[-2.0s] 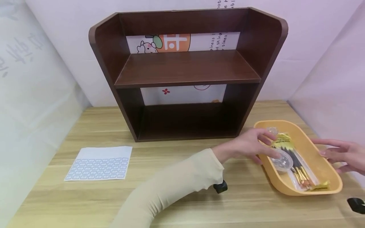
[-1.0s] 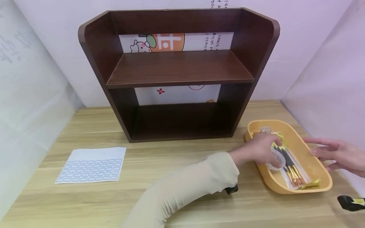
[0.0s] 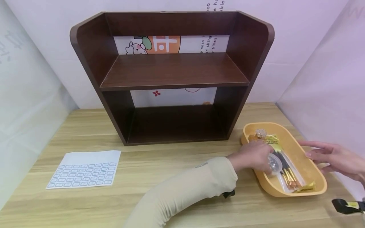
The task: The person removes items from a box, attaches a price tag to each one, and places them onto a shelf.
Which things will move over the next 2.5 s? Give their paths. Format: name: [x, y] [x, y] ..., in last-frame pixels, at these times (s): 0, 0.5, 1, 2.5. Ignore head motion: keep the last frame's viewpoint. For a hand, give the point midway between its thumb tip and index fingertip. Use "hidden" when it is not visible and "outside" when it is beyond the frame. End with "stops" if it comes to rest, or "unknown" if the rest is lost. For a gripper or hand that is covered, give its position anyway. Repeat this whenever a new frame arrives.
clear round plastic container of pins: [274, 165] [275, 164] [275, 164] [277, 154]
left hand: [275, 166] [274, 169] [273, 169] [286, 153]

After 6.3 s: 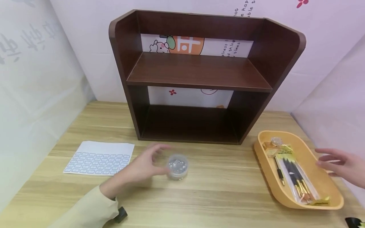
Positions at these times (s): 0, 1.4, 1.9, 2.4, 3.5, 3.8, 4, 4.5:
white sheet of blue-bordered labels: [100, 158] [100, 158] [101, 158] [101, 158] [125, 148] [130, 141] [135, 139] [147, 138]
left hand: [175, 159] [79, 154] [78, 158] [83, 158] [113, 138] [123, 137] [131, 138] [142, 140]
right hand: [316, 154] [204, 139] [182, 144] [168, 149] [161, 149] [159, 142] [159, 137] [157, 132]

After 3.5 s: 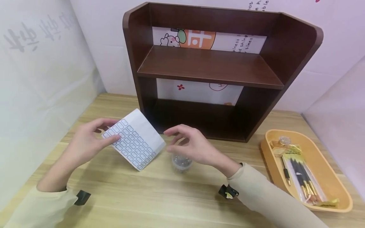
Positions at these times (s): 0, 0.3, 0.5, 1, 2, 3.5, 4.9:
white sheet of blue-bordered labels: [135, 139] [140, 134] [145, 132] [156, 132] [162, 133] stops
left hand: [123, 129] [133, 130] [140, 131] [151, 133] [158, 128] stops
right hand: [169, 143] [167, 136] [167, 131] [165, 126] [171, 127] stops

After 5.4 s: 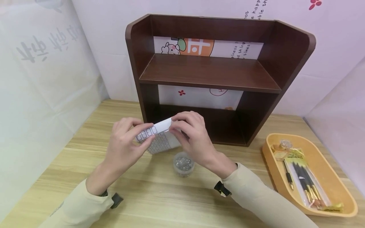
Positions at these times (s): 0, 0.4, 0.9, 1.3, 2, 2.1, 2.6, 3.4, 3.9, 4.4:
white sheet of blue-bordered labels: [160, 135] [151, 136] [134, 138] [123, 143] [115, 158] stops
small price sticker: [173, 129] [180, 130] [190, 138] [193, 141] [193, 148] [193, 150] [193, 153] [191, 158] stops
left hand: [156, 131] [141, 132] [121, 132] [105, 136] [93, 150] [99, 148] [138, 146] [179, 153] [183, 156] [183, 158]
right hand: [174, 130] [189, 131] [197, 139] [200, 143] [200, 150] [201, 151] [201, 155] [199, 160] stops

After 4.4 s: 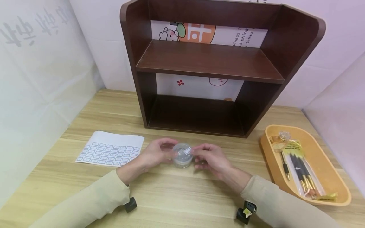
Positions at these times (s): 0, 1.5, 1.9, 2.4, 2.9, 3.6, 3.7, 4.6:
left hand: [182, 150] [182, 149] [182, 149] [181, 148] [184, 150] [186, 151] [186, 151] [188, 155]
right hand: [195, 152] [193, 148] [194, 148] [207, 145] [232, 131] [306, 97] [311, 93] [293, 67]

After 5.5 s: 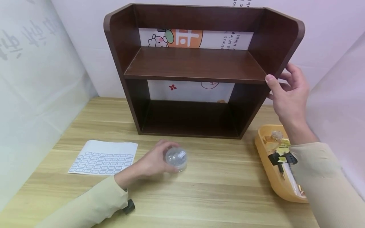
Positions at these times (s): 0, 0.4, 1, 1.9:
clear round plastic container of pins: [176, 159] [175, 151] [170, 129] [174, 78]
small price sticker: [181, 155] [181, 147] [176, 123] [180, 70]
left hand: [182, 159] [182, 151] [176, 129] [180, 76]

